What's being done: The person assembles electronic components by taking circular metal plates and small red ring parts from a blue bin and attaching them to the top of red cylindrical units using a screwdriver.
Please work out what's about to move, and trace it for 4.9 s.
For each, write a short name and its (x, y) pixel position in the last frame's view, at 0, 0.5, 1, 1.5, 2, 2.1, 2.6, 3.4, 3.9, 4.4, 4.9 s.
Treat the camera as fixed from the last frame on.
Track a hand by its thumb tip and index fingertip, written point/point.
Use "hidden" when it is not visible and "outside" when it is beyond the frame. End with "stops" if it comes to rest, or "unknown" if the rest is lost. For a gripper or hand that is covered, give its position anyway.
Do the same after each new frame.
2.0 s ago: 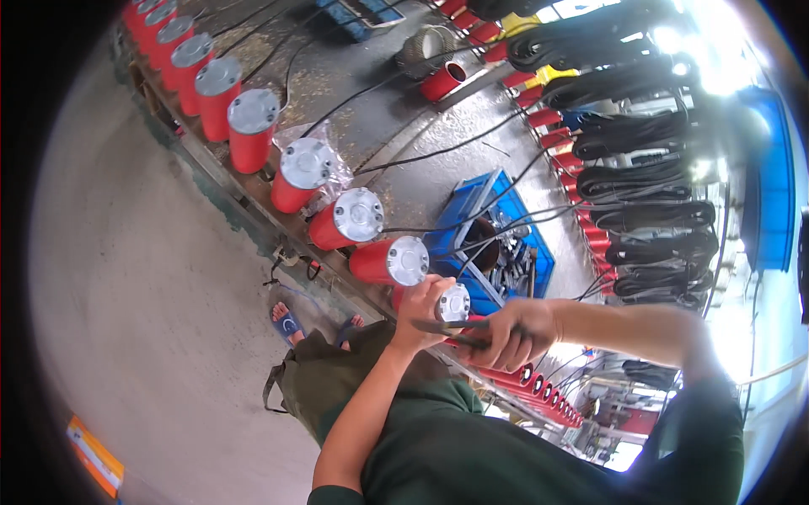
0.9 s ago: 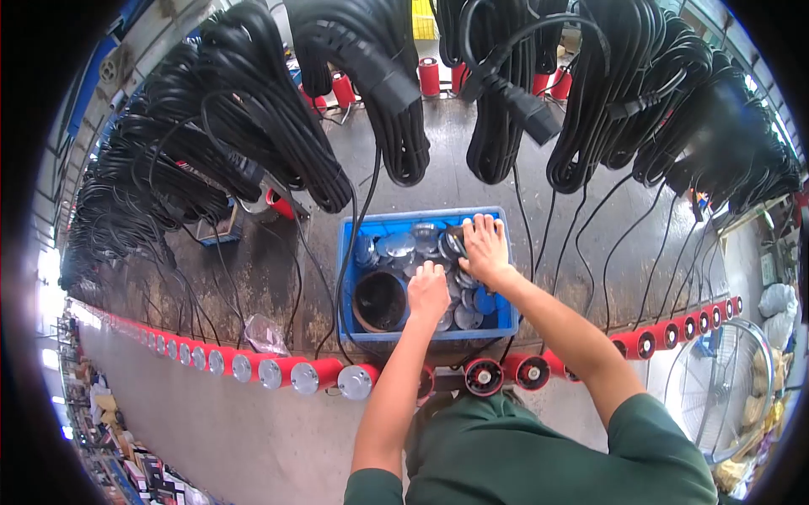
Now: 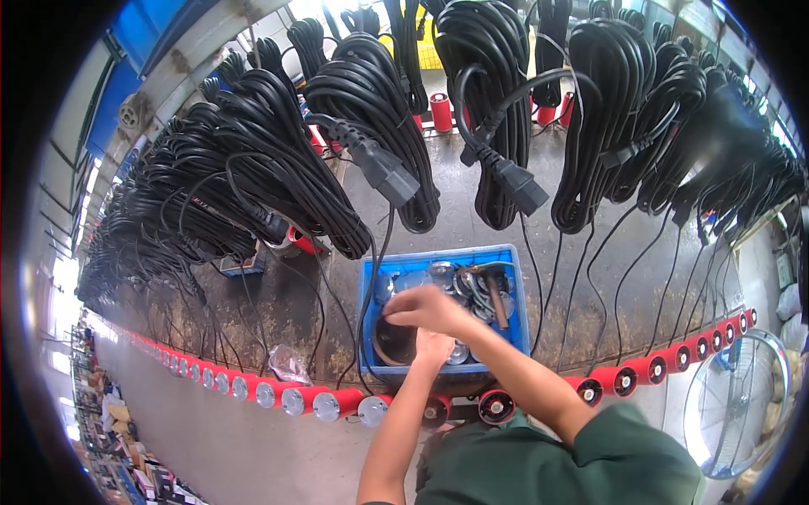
round silver metal plate: hidden hidden (474, 357) (462, 364) (457, 380) (457, 381) (405, 389) (362, 445) (372, 440) (385, 443) (398, 438)
left hand: (457, 325)/(454, 315) (468, 300)/(467, 297) (480, 369)/(478, 342) (429, 351)/(455, 335) (442, 378)/(455, 347) (454, 392)/(456, 350) (417, 410)/(379, 372) (358, 455)/(346, 430) (367, 448)/(356, 424) (379, 450)/(369, 427) (391, 443)/(383, 421)
right hand: (400, 315)/(398, 311) (595, 330)/(600, 331) (554, 328)/(549, 320) (483, 362)/(486, 350) (456, 368)/(458, 357) (456, 364)/(458, 353) (428, 399)/(438, 392) (439, 327)/(433, 315) (436, 333)/(438, 329) (450, 408)/(441, 398) (451, 409)/(442, 398)

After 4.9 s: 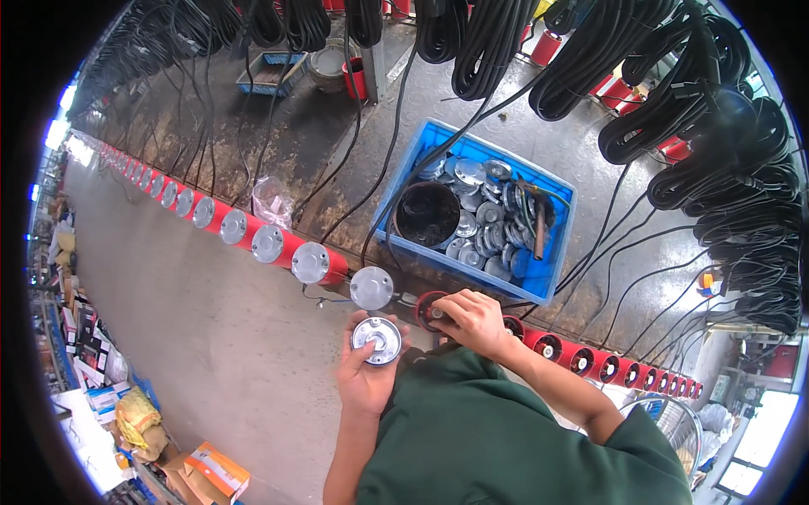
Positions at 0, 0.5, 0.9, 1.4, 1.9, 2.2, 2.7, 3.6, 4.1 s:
round silver metal plate: (377, 341) (396, 337) (421, 346) (440, 312) stops
left hand: (370, 345)/(362, 312) (383, 337)/(384, 307) (420, 351)/(403, 322) (450, 342)/(416, 291) (450, 338)/(419, 287) (452, 334)/(422, 286) (450, 335)/(420, 289) (447, 335)/(423, 292) (448, 334)/(426, 292)
right hand: (441, 324)/(439, 306) (438, 339)/(442, 312) (438, 361)/(442, 344) (458, 310)/(458, 300) (456, 311)/(457, 301) (456, 309)/(457, 299) (458, 310)/(456, 300) (462, 318)/(457, 303) (463, 318)/(457, 303)

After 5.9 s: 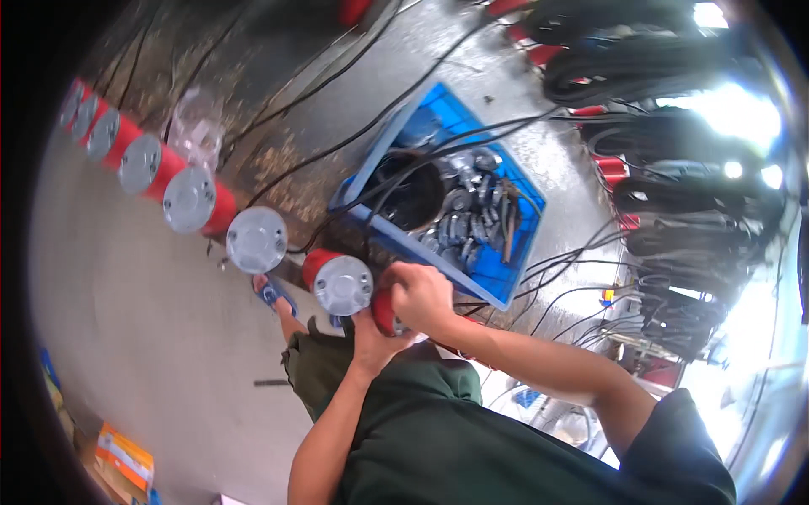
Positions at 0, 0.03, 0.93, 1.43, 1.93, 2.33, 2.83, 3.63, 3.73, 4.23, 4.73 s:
green-handled pliers: (501, 208) (501, 208) (494, 327) (470, 308) (472, 346) (458, 305) (438, 298) (449, 308) (436, 340) (523, 186) (496, 168)
round silver metal plate: (403, 316) (401, 313) (420, 312) (421, 314) (424, 314) (423, 314) (423, 314) (423, 313) (420, 312) (442, 319) (423, 319)
left hand: (414, 332)/(382, 284) (409, 330)/(377, 283) (438, 327)/(413, 277) (437, 325)/(419, 287) (440, 328)/(424, 288) (442, 327)/(421, 285) (445, 327)/(422, 284) (443, 326)/(424, 283) (441, 326)/(420, 285) (465, 312)/(457, 290) (449, 161)/(447, 156)
right hand: (399, 285)/(387, 281) (397, 284)/(383, 280) (505, 328)/(499, 300) (508, 294)/(478, 279) (497, 392)/(482, 377) (505, 323)/(478, 292) (479, 281)/(448, 272) (479, 367)/(478, 355) (448, 370)/(452, 366) (508, 210)/(531, 178) (491, 172)/(500, 163)

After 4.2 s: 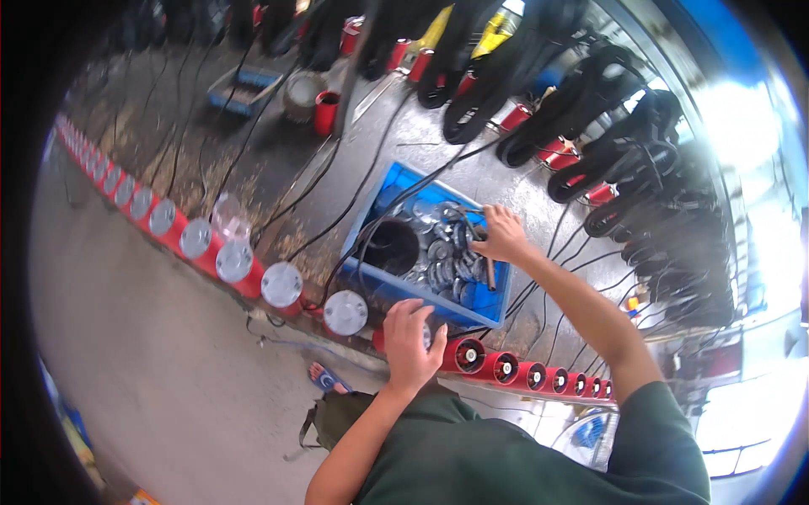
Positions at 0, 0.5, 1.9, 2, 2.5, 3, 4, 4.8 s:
green-handled pliers: (480, 223) (452, 217) (457, 241) stops
round silver metal plate: (423, 335) (406, 336) stops
round silver metal plate: hidden hidden (452, 320) (442, 320) (366, 335) (338, 381) (421, 387) (454, 380)
left hand: (444, 328)/(430, 308) (419, 223)/(416, 220) (452, 346)/(445, 283) (442, 347)/(435, 286) (373, 354)/(339, 308) (332, 393)/(311, 355) (418, 387)/(405, 362) (437, 380)/(434, 363)
right hand: (474, 246)/(486, 214) (452, 221)/(458, 212) (463, 298)/(462, 282) (458, 298)/(466, 286) (394, 268)/(401, 261) (391, 253)/(391, 249) (463, 366)/(461, 348) (471, 402)/(476, 377)

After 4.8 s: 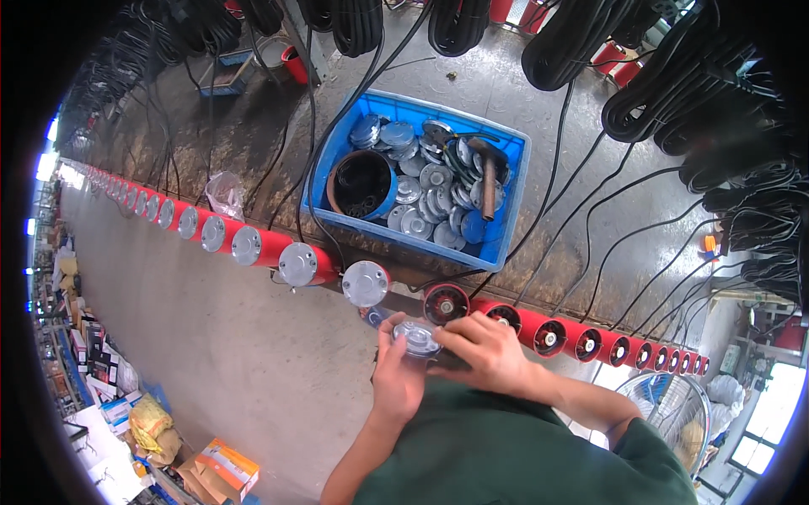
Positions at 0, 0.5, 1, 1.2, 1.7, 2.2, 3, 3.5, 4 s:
round silver metal plate: (417, 338) (460, 304) (447, 308) (447, 308) (448, 309) (447, 309) (451, 312) (460, 312) (456, 306)
left hand: (396, 336)/(401, 314) (455, 339)/(415, 289) (457, 331)/(424, 282) (459, 332)/(427, 285) (457, 332)/(436, 294) (455, 332)/(444, 302) (468, 325)/(433, 288) (478, 327)/(438, 288) (456, 318)/(429, 284)
right hand: (438, 367)/(439, 338) (480, 306)/(481, 292) (466, 309)/(469, 297) (475, 304)/(475, 293) (474, 313)/(468, 295) (473, 310)/(468, 298) (439, 275)/(437, 274) (447, 283)/(442, 284) (455, 179)/(469, 146)

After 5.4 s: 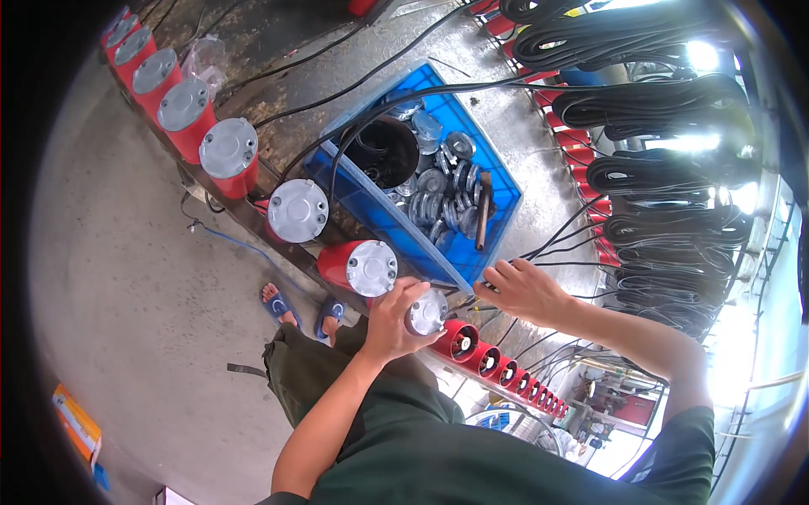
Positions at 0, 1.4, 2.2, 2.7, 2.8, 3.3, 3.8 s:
green-handled pliers: (470, 303) (482, 332) (449, 289) (451, 317) (450, 318) (468, 293) hidden
round silver metal plate: (426, 312) (420, 313) (413, 321) (420, 322) (416, 321) (436, 323) (526, 363)
left hand: (440, 330)/(428, 286) (444, 330)/(431, 286) (443, 327)/(430, 283) (447, 327)/(436, 284) (444, 327)/(432, 284) (436, 326)/(424, 280) (307, 370)/(289, 355)
right hand: (505, 295)/(479, 282) (512, 353)/(506, 328) (490, 282)/(464, 267) (484, 361)/(479, 355) (482, 356)/(482, 350) (461, 310)/(467, 301) (565, 332)/(559, 315)

